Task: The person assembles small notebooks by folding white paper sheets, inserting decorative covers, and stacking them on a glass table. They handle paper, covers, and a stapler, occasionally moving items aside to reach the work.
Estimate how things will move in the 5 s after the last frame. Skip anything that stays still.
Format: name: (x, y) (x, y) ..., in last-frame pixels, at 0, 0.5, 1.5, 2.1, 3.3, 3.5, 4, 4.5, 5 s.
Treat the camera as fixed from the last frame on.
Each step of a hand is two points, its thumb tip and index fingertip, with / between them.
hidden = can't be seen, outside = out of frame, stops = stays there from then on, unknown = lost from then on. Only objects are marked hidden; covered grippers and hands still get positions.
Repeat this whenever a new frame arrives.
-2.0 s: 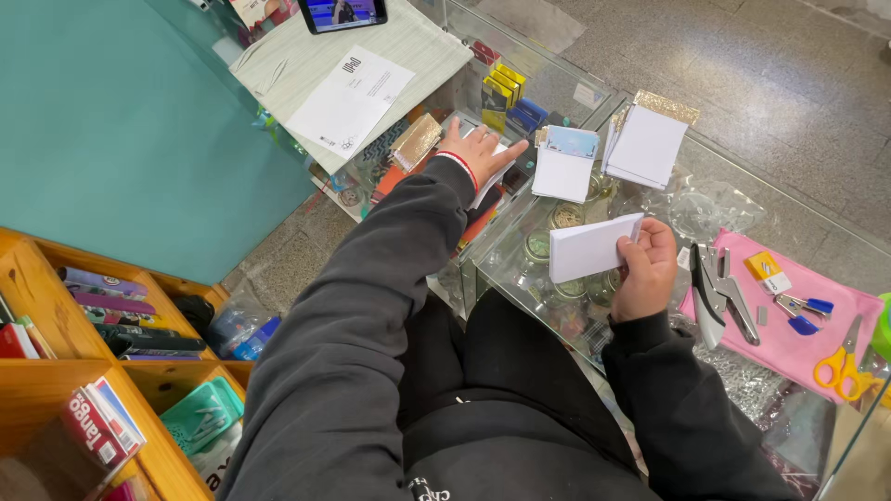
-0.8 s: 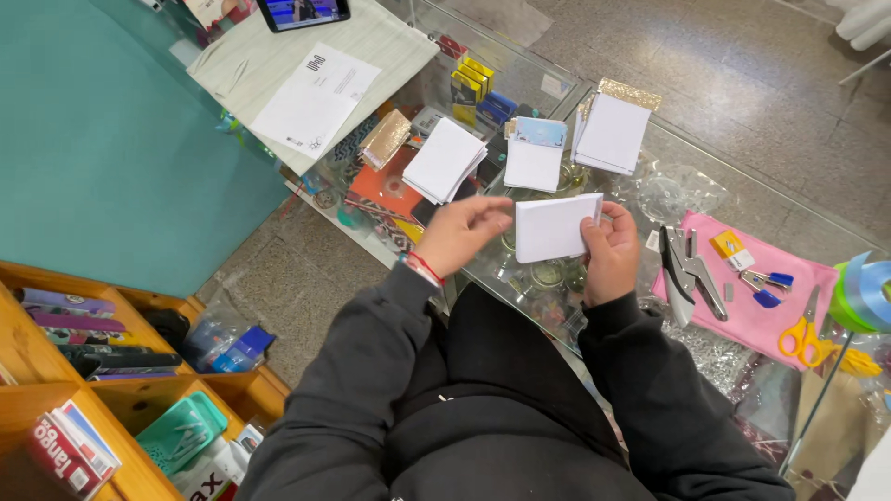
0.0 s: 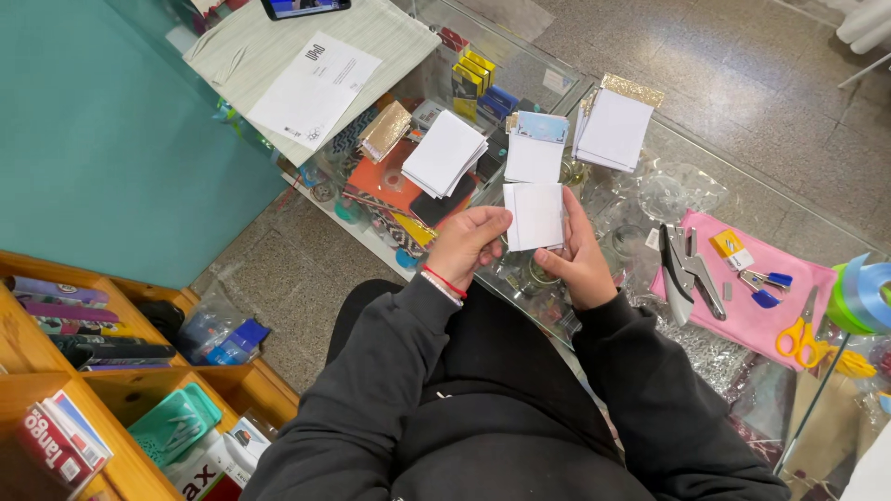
small white notepad: (533, 217) (535, 219) (524, 257) (551, 238) (538, 221) (536, 223) (534, 246) (522, 271) (536, 257)
left hand: (509, 216)/(512, 216) (512, 221)/(512, 223) (518, 253)/(516, 256) (520, 245)/(521, 239) (508, 220)/(508, 224) (511, 222)/(510, 227) (507, 248)/(507, 239) (522, 256)/(516, 268) (527, 265)/(518, 275)
right hand: (534, 253)/(566, 191) (540, 246)/(559, 191) (528, 249)/(553, 266) (555, 222)/(567, 226) (542, 247)/(533, 241) (544, 250)/(546, 218) (539, 241)/(552, 215) (528, 255)/(529, 259) (536, 239)/(539, 237)

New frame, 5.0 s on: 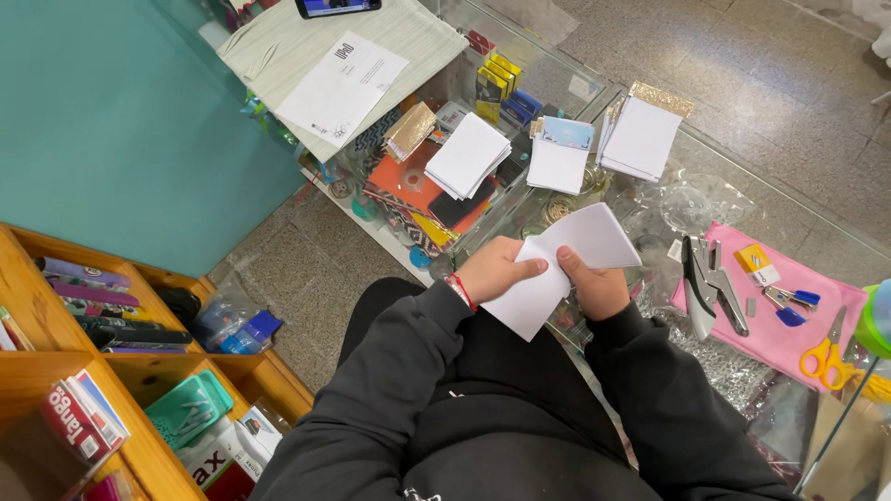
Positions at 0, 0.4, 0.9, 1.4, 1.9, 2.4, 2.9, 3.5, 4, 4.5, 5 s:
small white notepad: (557, 262) (584, 235) (572, 235) (570, 237) (566, 241) (533, 280) (542, 274) (559, 257) (555, 281) (553, 256) (555, 256)
bunch of torn-off white sheets: hidden hidden hidden hidden hidden hidden hidden hidden hidden (487, 196) (476, 147)
left hand: (548, 269)/(538, 279) (531, 243)/(535, 244) (532, 240)/(536, 227) (536, 241)/(539, 232) (524, 247)/(522, 244) (531, 265)/(516, 276) (538, 262)/(529, 270) (538, 260)/(531, 260) (538, 233)/(536, 216) (482, 196)/(483, 152) (465, 144)/(461, 118)
right hand: (557, 243)/(560, 242) (595, 226)/(587, 239) (535, 246)/(538, 260) (527, 264)/(543, 262) (560, 239)/(568, 221) (528, 272)/(525, 246) (544, 265)/(550, 279) (554, 242)/(563, 244) (544, 261)/(550, 237) (582, 236)/(592, 210) (588, 232)/(598, 212)

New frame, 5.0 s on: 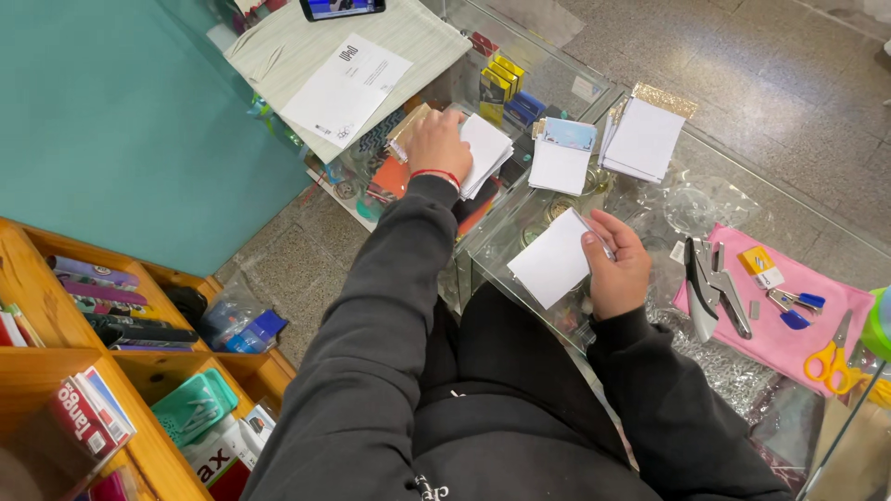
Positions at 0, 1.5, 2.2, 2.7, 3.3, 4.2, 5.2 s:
small white notepad: (555, 257) (549, 256) (547, 256) (547, 257) (551, 251) (545, 245) (495, 231)
pink illustrated cover strip: (594, 232) (563, 229) (560, 229) (558, 230) (559, 236) (549, 235) (505, 207)
left hand: (467, 145)/(463, 119) (559, 239)/(561, 246) (558, 236)/(554, 244) (560, 239)/(556, 247) (561, 247)/(558, 241) (539, 242)/(535, 243) (489, 197)/(491, 199)
right hand: (589, 233)/(599, 213) (559, 246)/(576, 224) (563, 245)/(575, 230) (563, 242)/(573, 231) (562, 244)/(570, 246) (568, 250)/(574, 254) (515, 275)/(509, 248)

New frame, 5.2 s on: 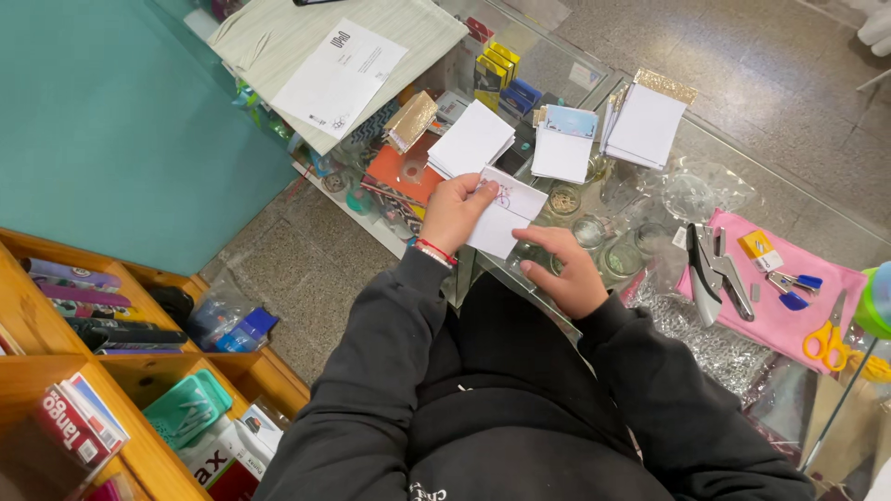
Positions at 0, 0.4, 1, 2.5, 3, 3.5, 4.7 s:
small white notepad: (501, 220) (477, 174) (466, 141) hidden hidden hidden hidden
pink illustrated cover strip: (511, 195) (414, 155) (385, 139) (406, 121) stops
left hand: (495, 185)/(495, 187) (397, 151)/(398, 148) (369, 149)/(355, 134) (467, 170)/(467, 157) (512, 227)/(517, 215) (493, 167)/(455, 92) (455, 178)/(465, 127)
right hand: (523, 263)/(517, 236) (502, 219)/(492, 186) (487, 170)/(481, 159) (558, 170)/(559, 165) (560, 157)/(562, 101) (556, 159)/(559, 109) (556, 158)/(556, 114)

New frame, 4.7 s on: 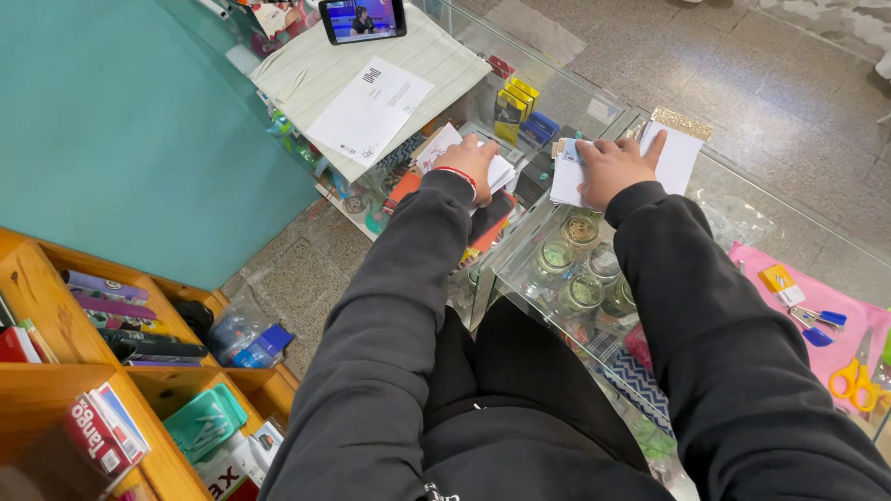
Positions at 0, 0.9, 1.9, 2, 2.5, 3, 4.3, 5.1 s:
notepad with blue cover: (571, 173) (571, 173) (571, 173) (571, 173) (579, 177) (588, 216) (581, 258) (575, 287)
left hand: (482, 204)/(493, 155) (437, 152)/(421, 139) (419, 161)/(408, 149) (419, 163)/(408, 152) (471, 178)/(465, 160) (538, 227)/(534, 210) (539, 251)/(537, 255) (567, 278)/(559, 293)
right hand: (581, 186)/(581, 144) (580, 188)/(581, 145) (580, 187)/(582, 144) (581, 187)/(582, 143) (586, 182)/(593, 129) (607, 203)/(605, 183) (578, 267)/(601, 219) (568, 272)/(570, 289)

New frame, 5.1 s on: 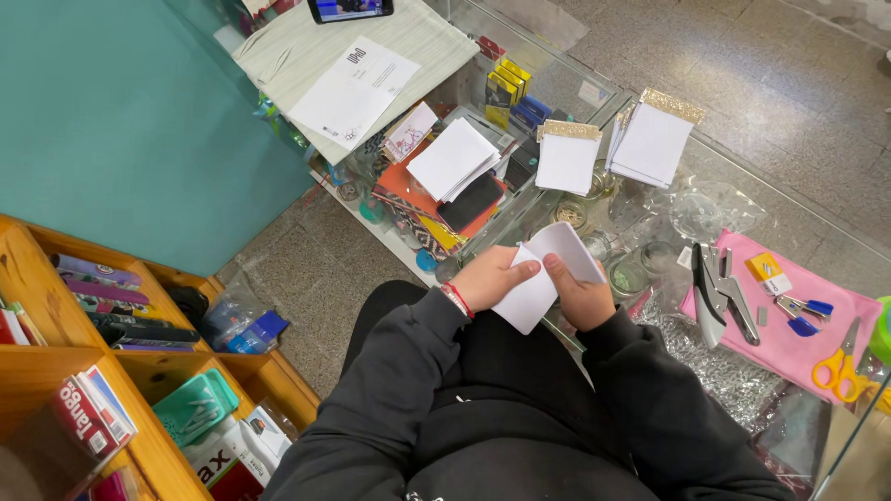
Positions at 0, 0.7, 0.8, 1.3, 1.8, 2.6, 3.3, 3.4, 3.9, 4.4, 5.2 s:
notepad with blue cover: (543, 271) (592, 231) (601, 231) (609, 227) (595, 233) (560, 231) (559, 233) (558, 235) (545, 257) (537, 268) (546, 266)
bunch of torn-off white sheets: hidden (523, 284) (515, 273) (464, 152) (455, 156) stops
left hand: (542, 263)/(534, 278) (538, 266)/(527, 276) (529, 257)/(524, 260) (466, 139)/(460, 119) (528, 179)/(528, 175) (542, 232)/(545, 224) (545, 235)/(547, 234) (543, 237)/(545, 234) (529, 256)/(532, 242) (532, 260)/(536, 250) (538, 260)/(545, 250)
right hand: (545, 258)/(548, 276) (578, 229)/(578, 236) (580, 231)/(583, 236) (578, 227)/(573, 233) (589, 231)/(589, 231) (534, 273)/(580, 200) (538, 278)/(575, 203) (539, 275)/(577, 203) (554, 252)/(563, 211) (542, 257)/(553, 243) (559, 246)/(568, 257)

